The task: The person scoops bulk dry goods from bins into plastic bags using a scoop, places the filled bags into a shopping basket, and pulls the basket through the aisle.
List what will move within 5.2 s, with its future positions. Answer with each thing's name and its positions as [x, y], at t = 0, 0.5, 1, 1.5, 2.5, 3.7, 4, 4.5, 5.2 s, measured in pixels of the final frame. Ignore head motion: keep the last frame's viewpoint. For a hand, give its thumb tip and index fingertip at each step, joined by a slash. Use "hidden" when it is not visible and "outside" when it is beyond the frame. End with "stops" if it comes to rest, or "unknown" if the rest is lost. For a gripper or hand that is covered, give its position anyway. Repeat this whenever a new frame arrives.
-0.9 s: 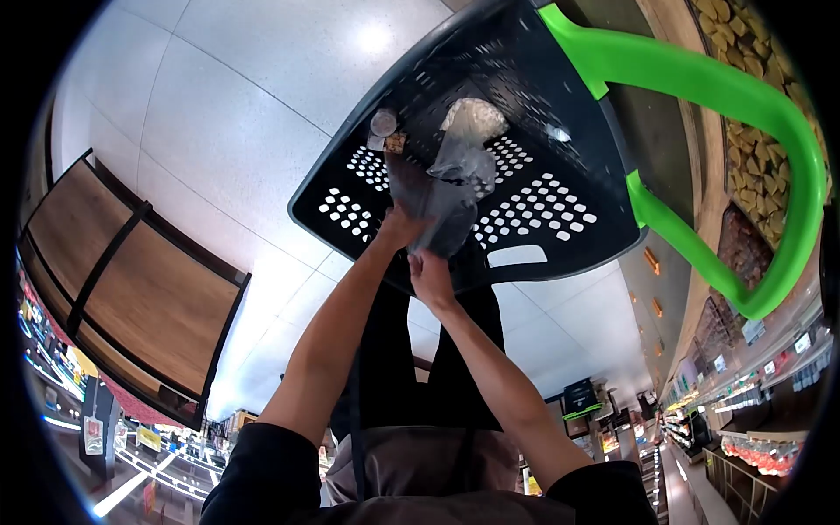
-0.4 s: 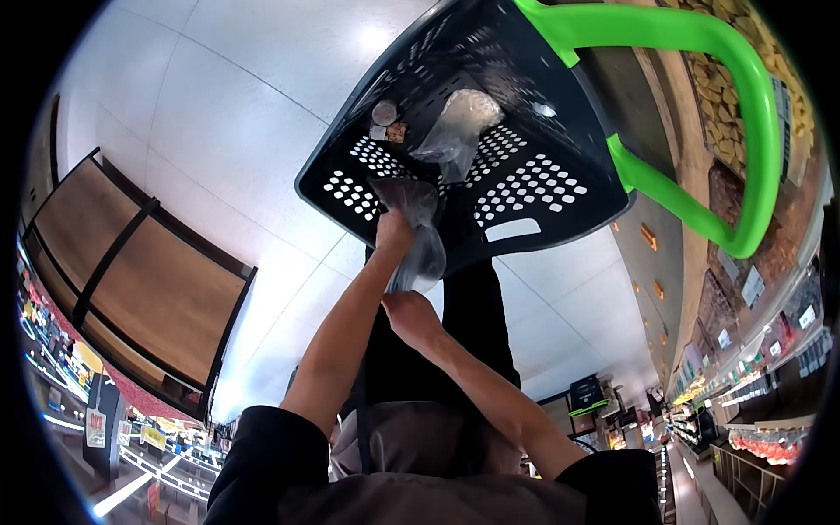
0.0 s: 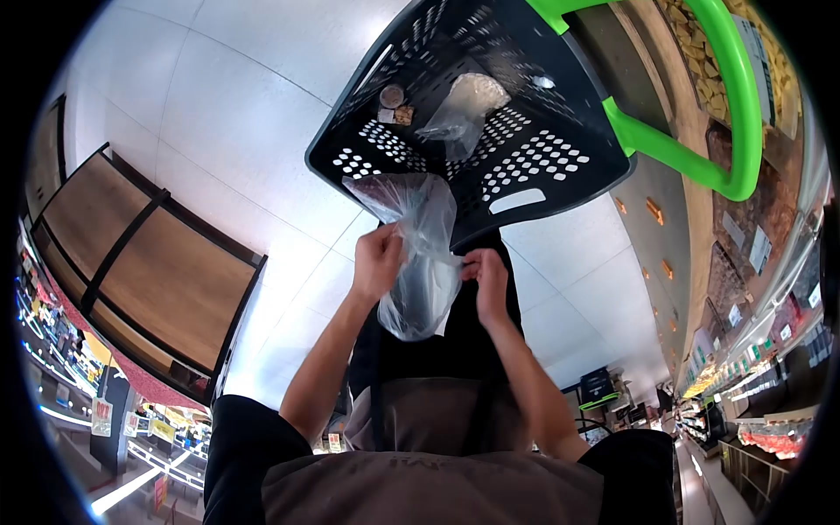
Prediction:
clear plastic bag of red peanuts: [409, 217] [412, 243] [433, 200] [421, 234] [420, 245] [430, 184] [435, 163] [454, 144] [381, 114]
black shopping basket with green handle: [470, 121] [470, 121] [470, 121] [470, 121] [470, 121] [470, 121] [470, 121] [470, 121] [522, 153]
left hand: [397, 237]/[408, 228] [400, 295]/[417, 286] [425, 217]/[423, 220] [394, 190]/[436, 196] [375, 261]/[404, 247] [430, 198]/[436, 203] [438, 197]/[440, 206] [486, 195]/[480, 198] [744, 197]/[722, 170]
right hand: [487, 250]/[465, 254] [406, 265]/[422, 210] [427, 233]/[420, 231] [402, 309]/[404, 303] [398, 383]/[392, 365] [434, 230]/[439, 225] [439, 213]/[445, 209] [461, 215]/[464, 216] [524, 244]/[525, 248]

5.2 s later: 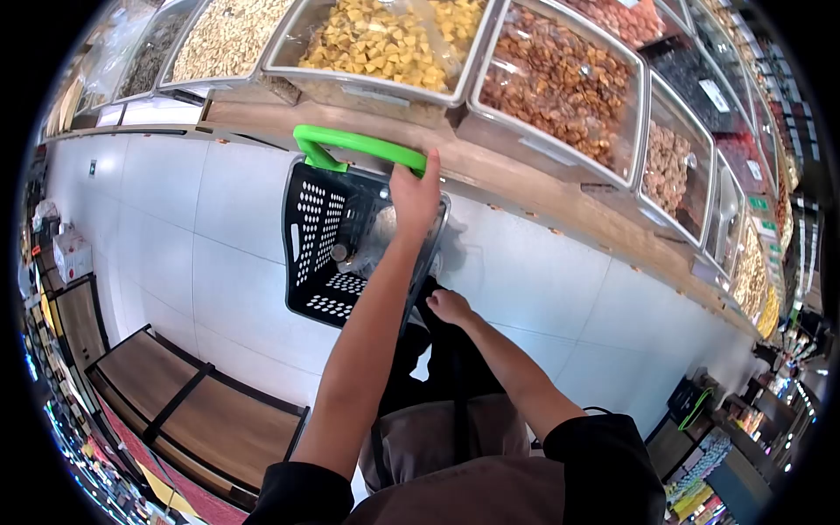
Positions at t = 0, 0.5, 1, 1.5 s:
black shopping basket with green handle: [357, 243] [331, 314] [301, 321] [318, 267]
left hand: [436, 152]/[425, 155] [453, 305]/[446, 309] [394, 354]/[381, 342] [415, 386]/[415, 383]
right hand: [428, 300]/[437, 304] [481, 293]/[470, 287] [345, 281]/[361, 293] [338, 175]/[350, 163]

